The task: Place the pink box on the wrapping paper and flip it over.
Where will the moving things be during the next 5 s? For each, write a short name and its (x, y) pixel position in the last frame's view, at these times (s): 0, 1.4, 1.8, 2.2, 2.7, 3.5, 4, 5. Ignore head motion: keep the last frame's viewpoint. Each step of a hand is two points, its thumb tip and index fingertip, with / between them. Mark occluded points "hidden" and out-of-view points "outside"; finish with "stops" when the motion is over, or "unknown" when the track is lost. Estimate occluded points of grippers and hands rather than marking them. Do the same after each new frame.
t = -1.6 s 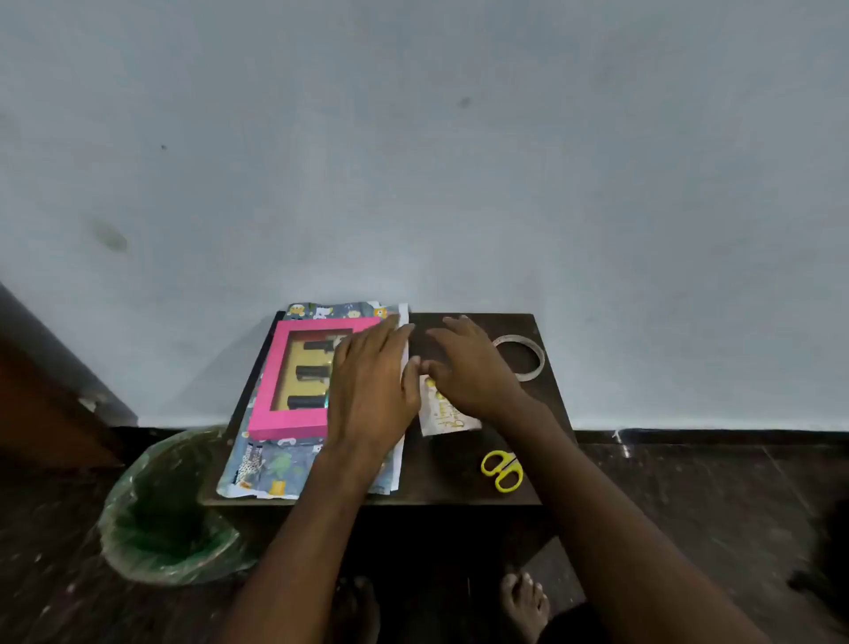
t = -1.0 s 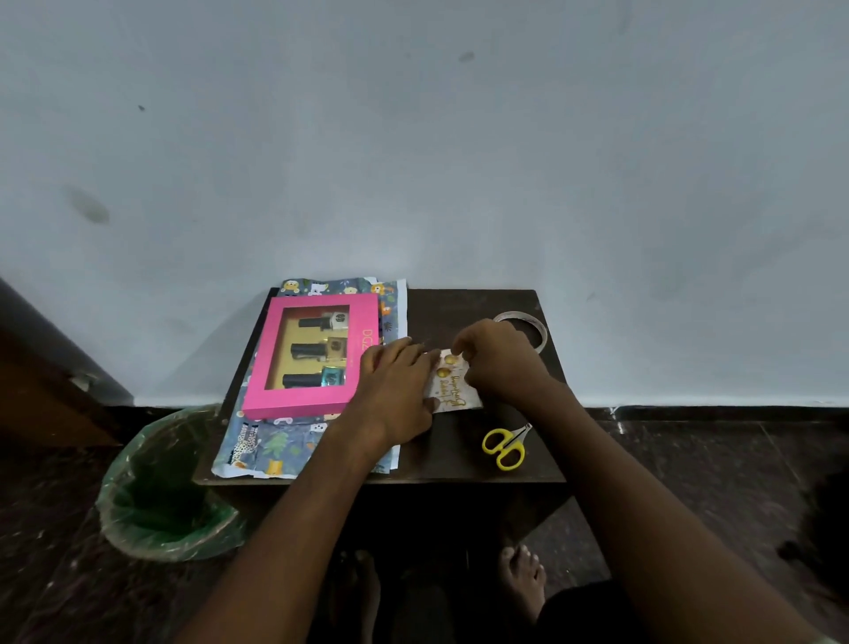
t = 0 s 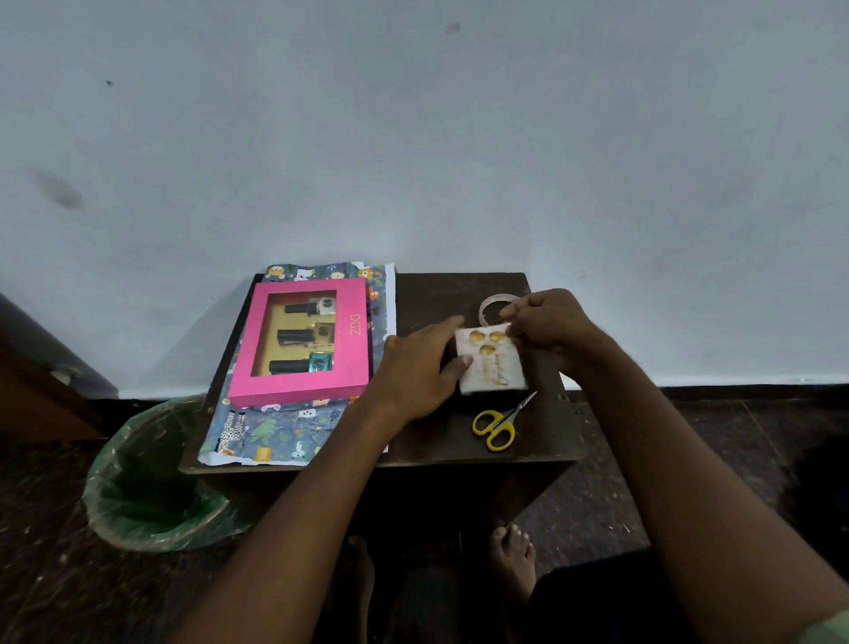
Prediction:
pink nail polish box: (302, 340) (302, 340) (302, 340) (302, 340) (302, 340) (302, 340) (317, 334) (376, 318)
blue patterned wrapping paper: (295, 420) (295, 420) (295, 420) (295, 420) (295, 420) (295, 420) (349, 408) (412, 389)
white and gold greeting card: (490, 359) (503, 346) (503, 350) (501, 325) (487, 309) stops
roll of clear tape: (501, 309) (499, 289) (500, 289) (516, 293) (532, 338) (498, 365) stops
left hand: (466, 355)/(459, 311) (501, 351)/(480, 320) (503, 376)/(479, 325) (494, 343)/(480, 314) (479, 348)/(501, 327) (359, 340)/(352, 316) (341, 342)/(265, 316) (310, 324)/(345, 335)
right hand: (512, 329)/(507, 328) (525, 314)/(503, 296) (521, 320)/(500, 295) (534, 317)/(517, 310) (552, 366)/(539, 358) (404, 358)/(405, 353) (381, 335)/(396, 335) (463, 318)/(454, 311)

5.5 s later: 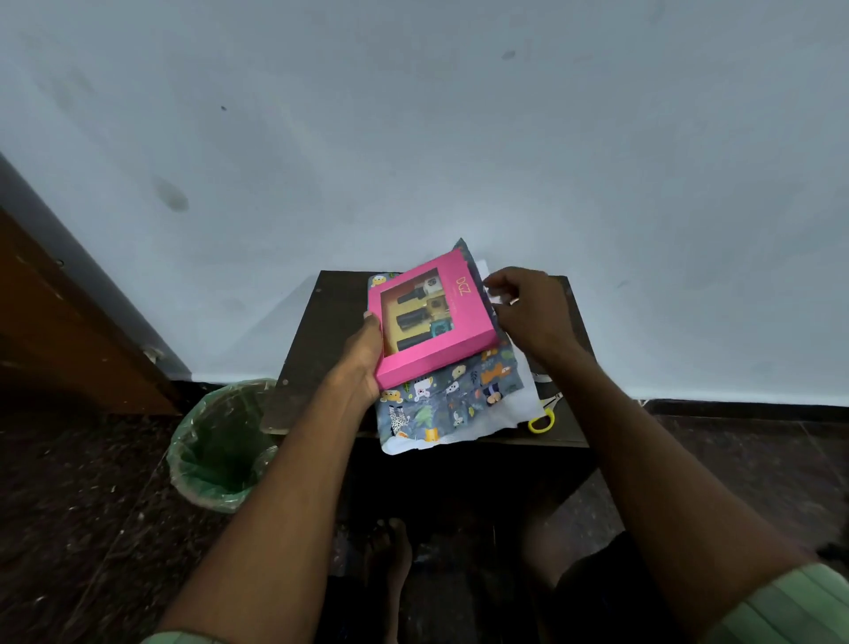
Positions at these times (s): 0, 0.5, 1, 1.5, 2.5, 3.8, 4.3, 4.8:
pink nail polish box: (431, 316) (393, 281) (327, 259) (324, 276) (387, 350) (386, 320) (338, 264) (355, 320)
blue patterned wrapping paper: (454, 388) (421, 377) (407, 345) (341, 387) (354, 417) stops
left hand: (368, 314)/(401, 325) (341, 295)/(375, 308) (259, 267)/(294, 280) (247, 256)/(278, 283) (329, 320)/(355, 353) (348, 295)/(364, 313) (272, 260)/(311, 245) (322, 314)/(335, 302)
right hand: (500, 306)/(491, 283) (419, 314)/(398, 334) (342, 366)/(354, 335) (360, 362)/(357, 358) (414, 333)/(418, 337) (432, 302)/(420, 309) (406, 294)/(405, 253) (433, 304)/(421, 280)

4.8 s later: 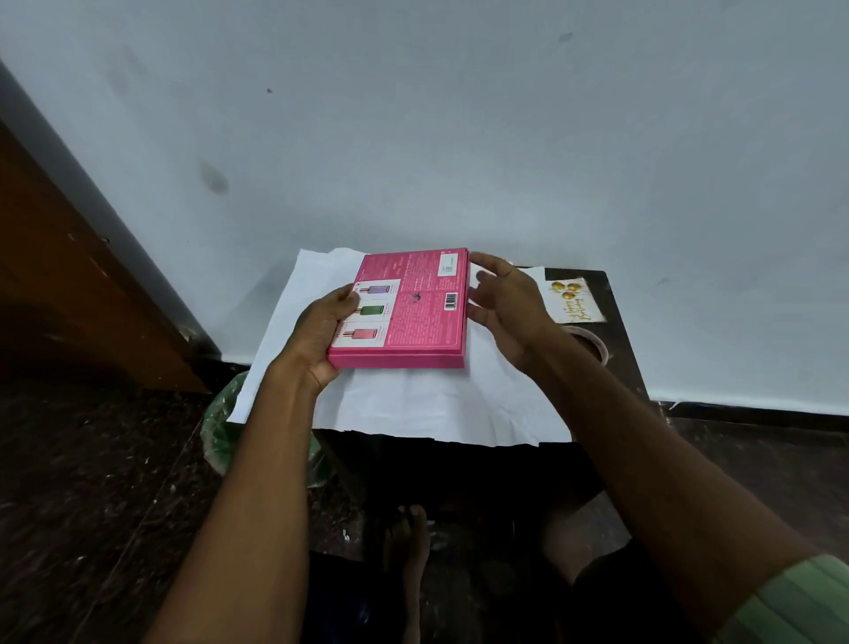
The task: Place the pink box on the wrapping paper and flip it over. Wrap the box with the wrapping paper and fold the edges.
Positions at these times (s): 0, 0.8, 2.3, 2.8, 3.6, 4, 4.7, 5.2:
pink nail polish box: (403, 307) (417, 336) (458, 344) (458, 344) (458, 344) (458, 344) hidden hidden
blue patterned wrapping paper: (409, 381) (409, 381) (495, 328) (422, 350) (494, 337) (441, 347) (428, 331) (427, 337)
left hand: (360, 300)/(373, 289) (378, 311)/(389, 311) (398, 327)/(392, 331) (414, 346)/(413, 317) (428, 336)/(437, 309) (428, 280)/(423, 324) (409, 323)/(401, 298) (381, 317)/(378, 291)
right hand: (471, 295)/(460, 270) (463, 316)/(454, 313) (403, 337)/(454, 295) (432, 334)/(431, 314) (524, 301)/(539, 307) (449, 284)/(444, 299) (408, 336)/(431, 298) (417, 319)/(436, 311)

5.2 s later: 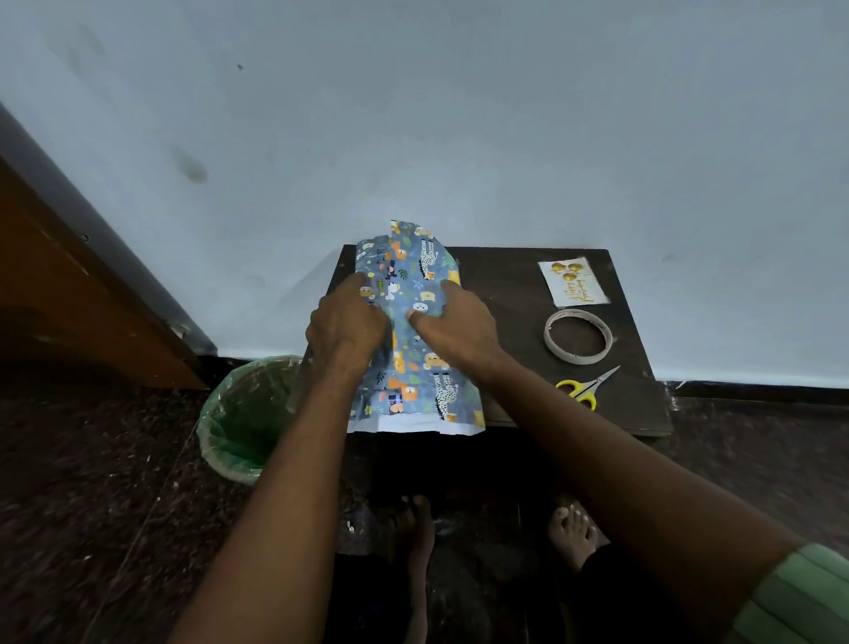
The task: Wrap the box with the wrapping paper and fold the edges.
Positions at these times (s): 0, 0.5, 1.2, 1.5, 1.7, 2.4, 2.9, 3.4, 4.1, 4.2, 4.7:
blue patterned wrapping paper: (411, 332) (413, 336) (418, 329) (421, 327) (430, 318) (428, 310) (433, 311) (435, 311) (434, 312) stops
left hand: (371, 307)/(367, 280) (372, 315)/(366, 300) (408, 380)/(417, 296) (420, 379)/(418, 300) (440, 370)/(424, 297) (445, 358)/(415, 301) (334, 283)/(335, 315) (336, 275)/(329, 252) (342, 301)/(350, 272) (384, 297)/(393, 275) (421, 357)/(419, 287)
right hand: (409, 309)/(429, 299) (407, 322)/(416, 288) (436, 307)/(443, 300) (440, 306)/(436, 296) (449, 298)/(454, 279) (441, 321)/(439, 317) (396, 317)/(405, 302) (385, 318)/(390, 301) (399, 343)/(403, 292) (403, 337)/(404, 297) (421, 342)/(424, 285)

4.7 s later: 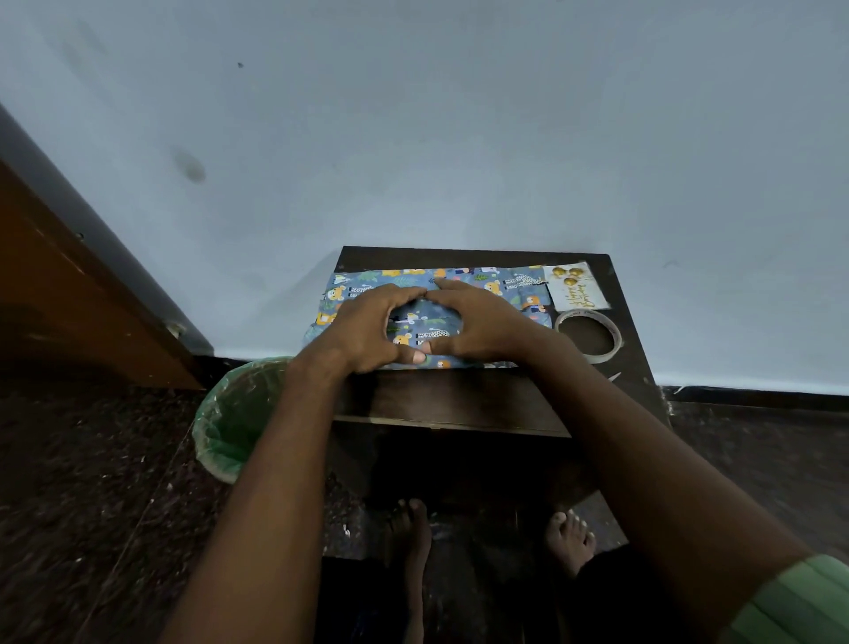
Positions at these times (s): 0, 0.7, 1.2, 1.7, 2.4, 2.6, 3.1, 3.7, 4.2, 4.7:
left hand: (422, 361)/(420, 290) (417, 333)/(425, 290) (412, 328)/(427, 291) (410, 326)/(427, 299) (413, 324)/(434, 301) (412, 321)/(429, 304) (425, 331)/(442, 305) (451, 282)/(480, 257) (473, 295)/(477, 276) (475, 317)/(502, 288)
right hand: (422, 347)/(425, 289) (429, 332)/(429, 298) (427, 330)/(444, 299) (426, 334)/(446, 293) (422, 333)/(443, 315) (423, 331)/(443, 319) (445, 327)/(442, 319) (463, 317)/(462, 318) (520, 303)/(511, 294) (567, 328)/(573, 332)

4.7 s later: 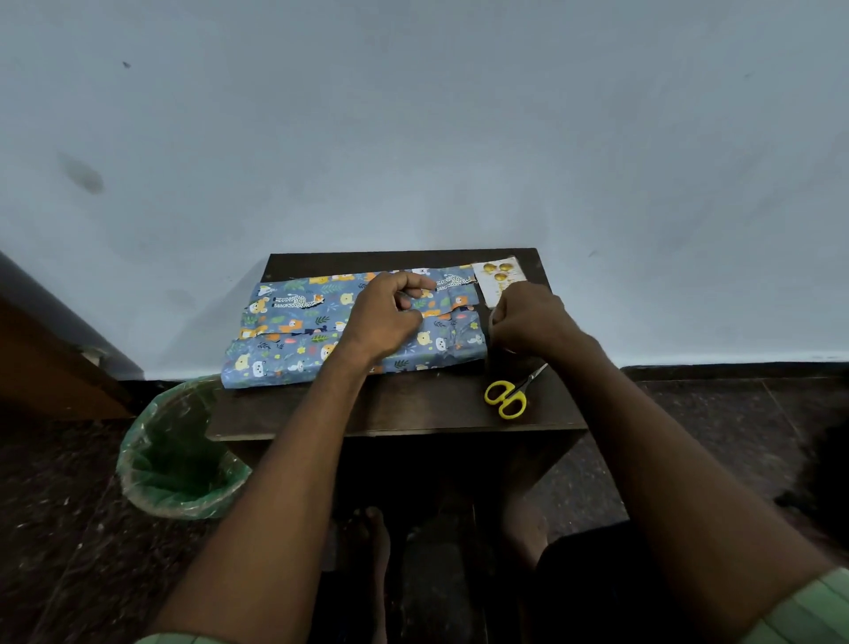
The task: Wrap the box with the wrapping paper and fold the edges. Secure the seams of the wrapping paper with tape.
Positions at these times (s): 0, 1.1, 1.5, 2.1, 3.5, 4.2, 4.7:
roll of clear tape: (515, 332) (437, 281) (428, 278) (432, 289) (422, 292) (424, 302) (412, 295)
left hand: (407, 320)/(432, 289) (412, 286)/(419, 277) (407, 277)/(411, 269) (405, 270)/(428, 277) (404, 274)/(412, 271) (402, 270)/(409, 260) (392, 267)/(411, 265)
right hand: (497, 324)/(503, 327) (426, 307)/(429, 292) (461, 271)/(455, 278) (435, 264)/(427, 262) (419, 277)/(417, 260) (425, 289)/(412, 274) (414, 286)/(402, 271)

